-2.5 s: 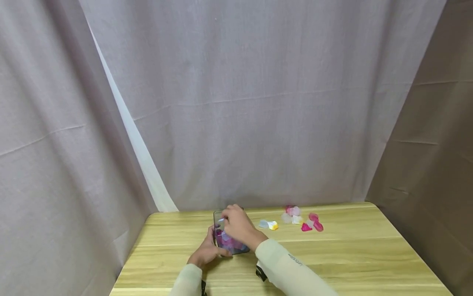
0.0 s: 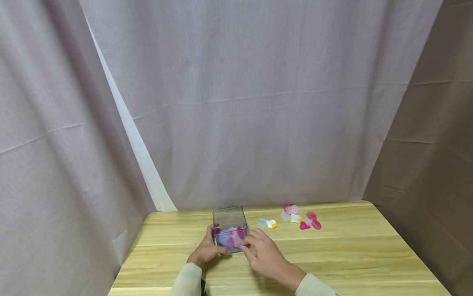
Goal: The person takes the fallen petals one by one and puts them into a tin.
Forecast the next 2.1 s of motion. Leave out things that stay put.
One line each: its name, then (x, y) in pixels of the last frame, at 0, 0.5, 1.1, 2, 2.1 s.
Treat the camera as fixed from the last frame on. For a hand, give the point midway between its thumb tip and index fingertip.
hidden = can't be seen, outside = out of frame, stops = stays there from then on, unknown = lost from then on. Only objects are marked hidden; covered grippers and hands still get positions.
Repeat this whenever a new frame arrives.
light blue petal: (262, 224) (262, 224) (264, 222) (261, 210) (259, 208)
right hand: (250, 247) (264, 231) (273, 224) (269, 209) (267, 207)

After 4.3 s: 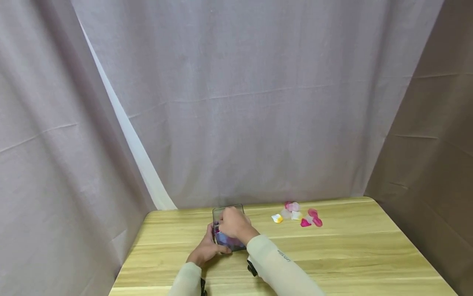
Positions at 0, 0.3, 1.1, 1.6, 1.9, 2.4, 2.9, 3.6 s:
white and yellow petal: (277, 218) (277, 218) (277, 218) (277, 218) (277, 218) (276, 215) (276, 212) (253, 213)
right hand: (229, 225) (228, 225) (231, 237) (249, 251) (268, 235) (283, 221) (284, 219) (260, 215)

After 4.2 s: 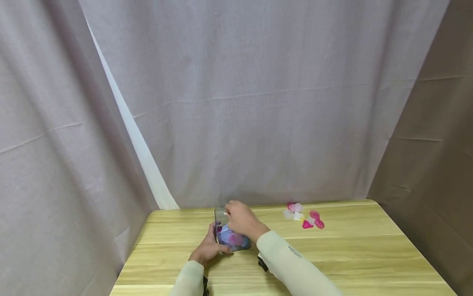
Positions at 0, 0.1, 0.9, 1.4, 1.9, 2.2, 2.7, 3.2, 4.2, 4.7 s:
white and yellow petal: (226, 214) (227, 217) (228, 221) (228, 222) (228, 223) (228, 224) (231, 228) stops
right hand: (236, 216) (238, 218) (241, 221) (240, 220) (236, 218) (237, 219) (233, 213) (253, 235) (326, 222) (328, 224)

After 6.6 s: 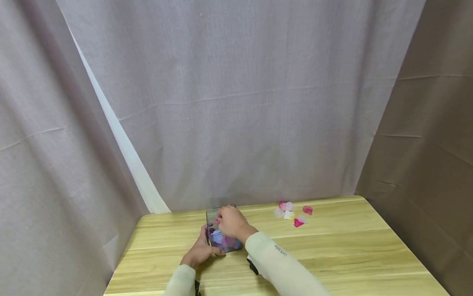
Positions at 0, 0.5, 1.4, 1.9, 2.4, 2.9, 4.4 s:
deep pink petal: (218, 220) (220, 221) (222, 225) (233, 236) stops
pale translucent petal: (302, 220) (302, 220) (302, 220) (302, 220) (302, 220) (301, 218) (289, 203)
right hand: (227, 221) (227, 221) (227, 218) (236, 217) (267, 254) (302, 226) (296, 204)

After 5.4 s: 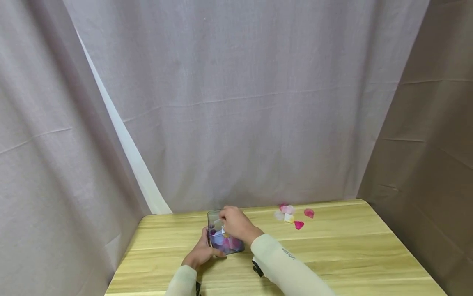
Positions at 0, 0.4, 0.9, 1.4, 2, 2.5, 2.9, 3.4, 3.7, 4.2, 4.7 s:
white and pale yellow petal: (289, 218) (289, 218) (289, 218) (289, 218) (289, 218) (289, 218) (289, 218) (288, 218) (290, 215) (285, 215) (264, 214)
right hand: (230, 220) (233, 224) (231, 220) (231, 220) (229, 216) (241, 236) (277, 227) (296, 221) (298, 220) (292, 214) (271, 214)

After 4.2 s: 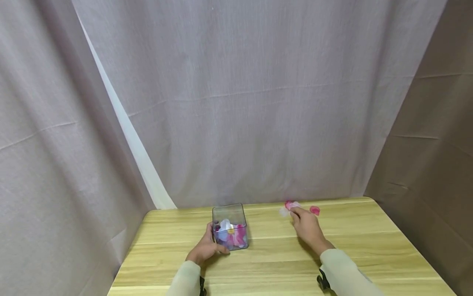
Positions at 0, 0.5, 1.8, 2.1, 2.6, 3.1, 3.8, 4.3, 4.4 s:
white and pale yellow petal: (290, 212) (271, 212) (225, 219) (223, 221) (223, 224) stops
right hand: (298, 212) (278, 211) (231, 217) (230, 216) (229, 217) (228, 213) (256, 246) (293, 229) (300, 224)

